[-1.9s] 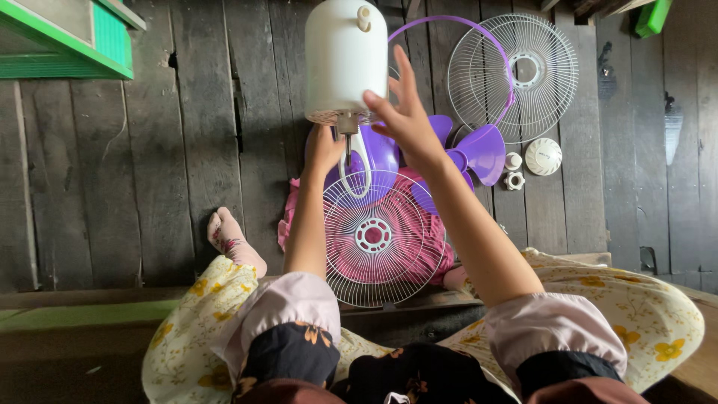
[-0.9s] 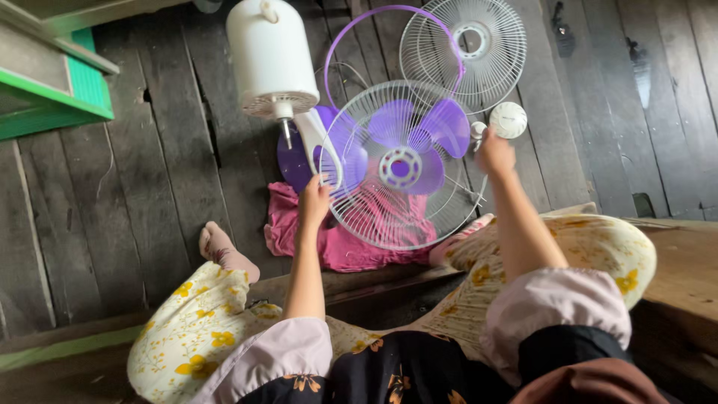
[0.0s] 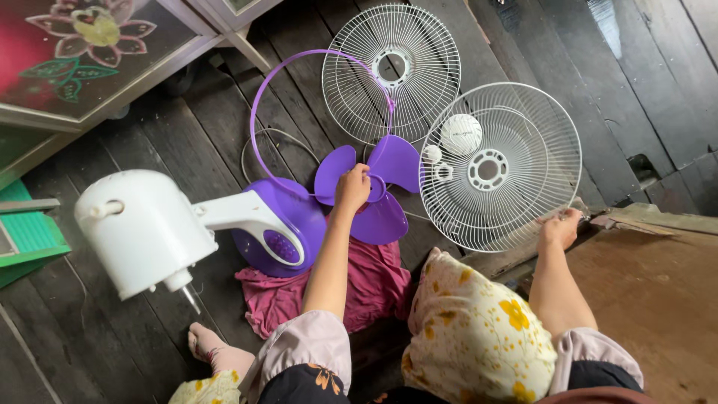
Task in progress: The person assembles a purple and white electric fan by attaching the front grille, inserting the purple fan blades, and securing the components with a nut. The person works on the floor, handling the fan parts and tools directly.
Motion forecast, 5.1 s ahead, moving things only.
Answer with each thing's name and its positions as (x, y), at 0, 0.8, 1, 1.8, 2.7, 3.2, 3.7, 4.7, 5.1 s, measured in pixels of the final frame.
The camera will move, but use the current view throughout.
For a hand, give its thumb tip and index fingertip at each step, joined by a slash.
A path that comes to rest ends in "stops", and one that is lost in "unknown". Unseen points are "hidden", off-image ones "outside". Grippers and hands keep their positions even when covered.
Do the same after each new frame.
white wire rear fan grille with slotted hub: (489, 169) (495, 182) (492, 187) (479, 179) stops
purple three-blade fan propeller: (371, 187) (378, 190) (378, 190) (367, 190) (356, 215) (353, 211) (353, 208) (358, 204) (360, 207)
left hand: (367, 174)/(366, 166) (398, 137)/(410, 125) (389, 138)/(404, 123) (358, 233)/(341, 225) (310, 197)/(302, 186) (329, 187)/(326, 187) (317, 203)/(317, 194) (419, 192)/(406, 185) (426, 197)/(418, 189)
right hand: (558, 216)/(566, 208) (569, 222)/(571, 217) (563, 227)/(565, 221) (415, 195)/(415, 187) (382, 232)/(379, 223) (380, 224)/(377, 215) (402, 164)/(400, 156) (459, 178)/(459, 175) (441, 183)/(438, 180)

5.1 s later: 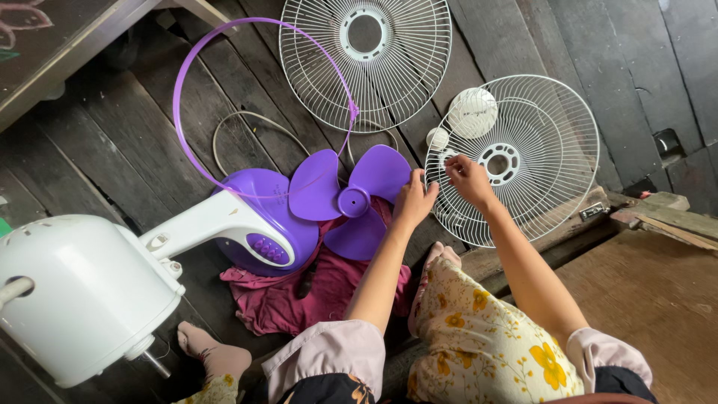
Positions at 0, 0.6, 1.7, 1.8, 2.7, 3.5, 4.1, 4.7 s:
white wire rear fan grille with slotted hub: (499, 164) (464, 175) (393, 53) (393, 52) (408, 55) (339, 170) (250, 380) outside
purple three-blade fan propeller: (353, 202) (353, 202) (353, 202) (353, 202) (358, 201) (344, 218) stops
left hand: (431, 185)/(422, 175) (386, 202)/(378, 193) (335, 126)/(325, 124) (336, 128)/(326, 127) (353, 207)/(350, 196) (276, 254)/(273, 230) outside/(182, 394) outside
right hand: (449, 168)/(445, 164) (537, 139)/(541, 132) (475, 100)/(493, 72) (474, 102)/(493, 75) (472, 119)/(479, 103) (490, 142)/(480, 108) (413, 258)/(396, 230) (298, 337)/(291, 319)

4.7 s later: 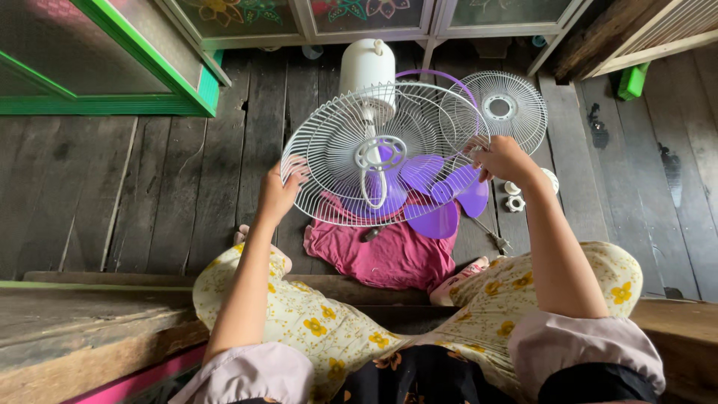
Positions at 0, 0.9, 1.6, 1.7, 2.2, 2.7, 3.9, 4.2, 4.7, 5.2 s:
white wire rear fan grille with slotted hub: (380, 153) (362, 130) (372, 114) (371, 115) (372, 106) (374, 99) (378, 101) (377, 99) (377, 100) (380, 95)
left hand: (296, 174)/(303, 160) (278, 145)/(289, 131) (289, 118)/(301, 106) (290, 120)/(303, 107) (287, 111)/(299, 96) (288, 107)/(299, 88) (301, 93)/(303, 85) stops
right hand: (478, 157)/(469, 155) (455, 136)/(449, 127) (466, 125)/(458, 120) (466, 125)/(458, 119) (466, 120)/(457, 114) (468, 113)/(459, 107) (378, 105)/(370, 113) (383, 94)/(372, 112) (380, 100)/(378, 118) (381, 96)/(379, 113)

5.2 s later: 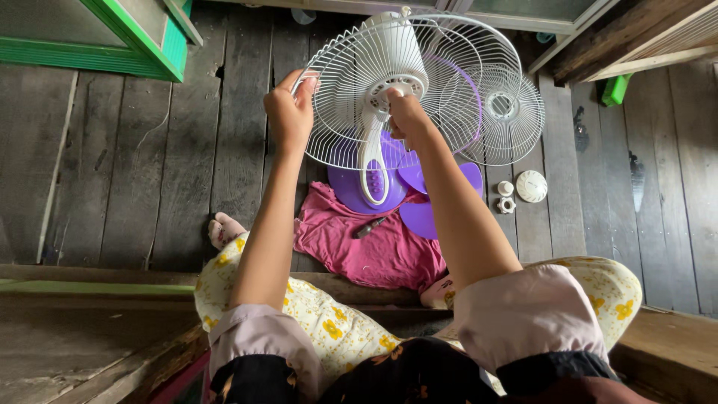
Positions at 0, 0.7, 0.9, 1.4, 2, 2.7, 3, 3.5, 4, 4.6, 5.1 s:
left hand: (312, 78)/(314, 73) (314, 72)/(317, 68) (314, 72)/(318, 67) (314, 72)/(316, 67) (314, 73)/(316, 69) (313, 75)/(313, 71) (319, 98)/(317, 86) (318, 99)/(315, 90) (316, 91)/(315, 84) stops
right hand: (392, 92)/(388, 110) (425, 92)/(401, 112) (414, 116)/(414, 116) (409, 119)/(422, 107) (393, 109)/(404, 93) (399, 110)/(402, 91) (408, 110)/(403, 89) (407, 107)/(402, 90) (440, 126)/(446, 109) (492, 117)/(492, 123) (502, 124)/(495, 135)

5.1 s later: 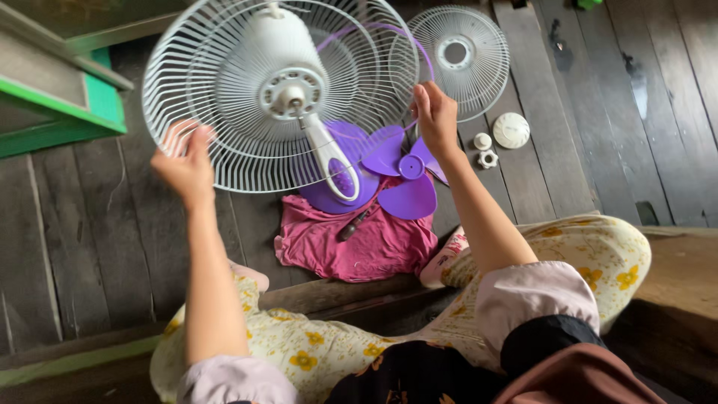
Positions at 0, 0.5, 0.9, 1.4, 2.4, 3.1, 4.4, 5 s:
white wire rear fan grille with slotted hub: (292, 92) (281, 90) (262, 101) (298, 84) stops
white notched plastic lock nut: (488, 159) (490, 147) (482, 153) (478, 153) (479, 156) (443, 83) (282, 95) (282, 96)
left hand: (203, 128)/(196, 124) (200, 121)/(189, 115) (206, 122)/(151, 142) (387, 140)/(382, 138) (427, 186)/(429, 181) (311, 134)/(317, 122) (202, 117)/(197, 109) (201, 119)/(197, 111)
right hand: (417, 87)/(416, 100) (490, 150)/(493, 148) (472, 162)/(493, 146) (469, 164)/(481, 146) (471, 154)/(487, 153) (422, 98)/(456, 70) (286, 109)/(286, 83) (277, 106)/(291, 78)

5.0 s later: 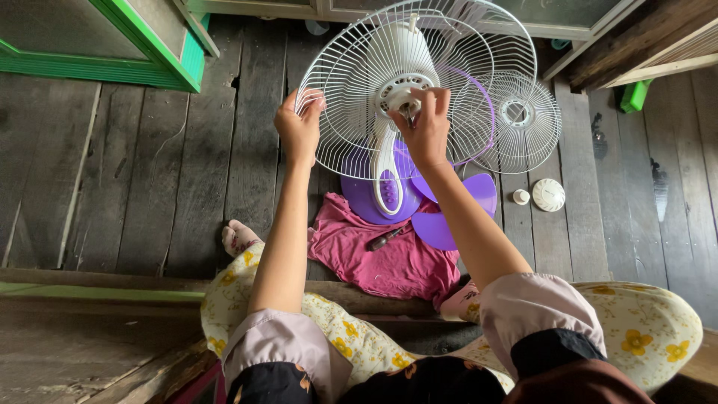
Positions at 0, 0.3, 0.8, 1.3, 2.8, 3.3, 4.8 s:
left hand: (320, 100)/(321, 92) (320, 99)/(320, 90) (321, 99)/(320, 91) (320, 99)/(320, 91) (321, 100)/(320, 90) (320, 99)/(320, 90) (354, 120)/(358, 101)
right hand: (390, 112)/(414, 92) (395, 112)/(409, 94) (396, 116)/(414, 88) (419, 125)/(422, 101) (418, 117)/(423, 102) (427, 119)/(424, 97) (417, 119)/(416, 92)

